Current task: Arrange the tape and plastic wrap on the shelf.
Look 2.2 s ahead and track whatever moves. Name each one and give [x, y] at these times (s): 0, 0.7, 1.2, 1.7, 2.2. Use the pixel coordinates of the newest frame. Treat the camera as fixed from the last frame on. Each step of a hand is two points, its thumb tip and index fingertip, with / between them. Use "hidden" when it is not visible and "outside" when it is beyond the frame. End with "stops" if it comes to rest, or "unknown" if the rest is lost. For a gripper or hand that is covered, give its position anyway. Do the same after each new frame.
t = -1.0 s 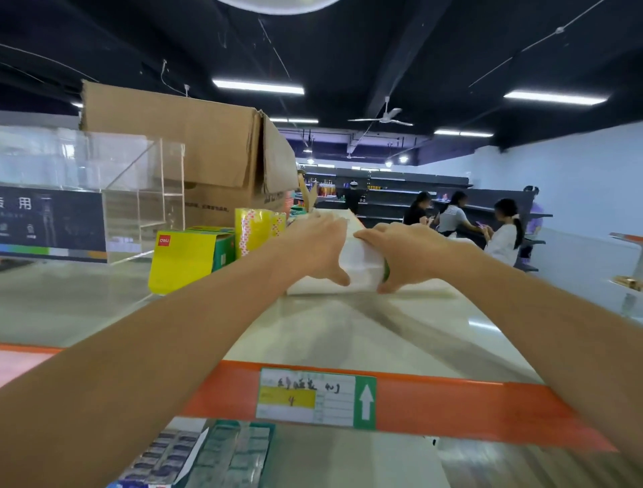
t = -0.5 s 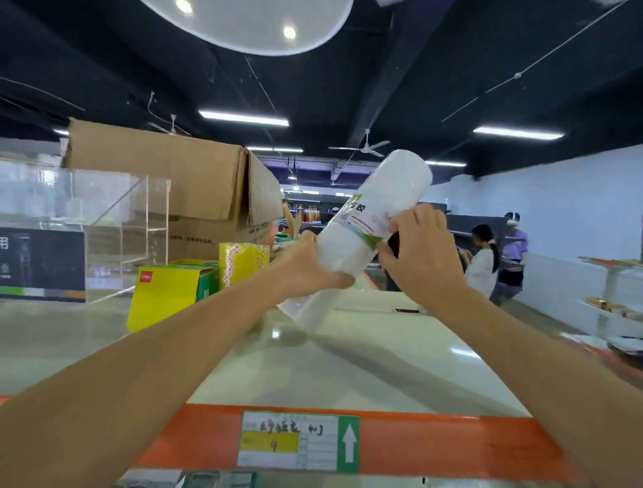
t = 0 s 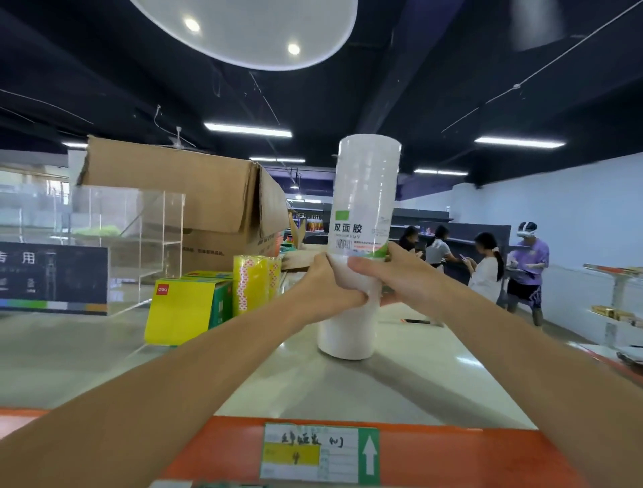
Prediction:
tall white pack of double-sided tape: [359, 246] [323, 242] [321, 241] [316, 243] [295, 250]
left hand: [369, 296]/[341, 261] [318, 291]/[302, 261] [320, 295]/[298, 260] [318, 288]/[312, 256] [241, 273]/[250, 224]
right hand: [347, 262]/[347, 246] [319, 285]/[325, 257] [313, 283]/[324, 256] [317, 266]/[344, 258] [311, 278]/[315, 240]

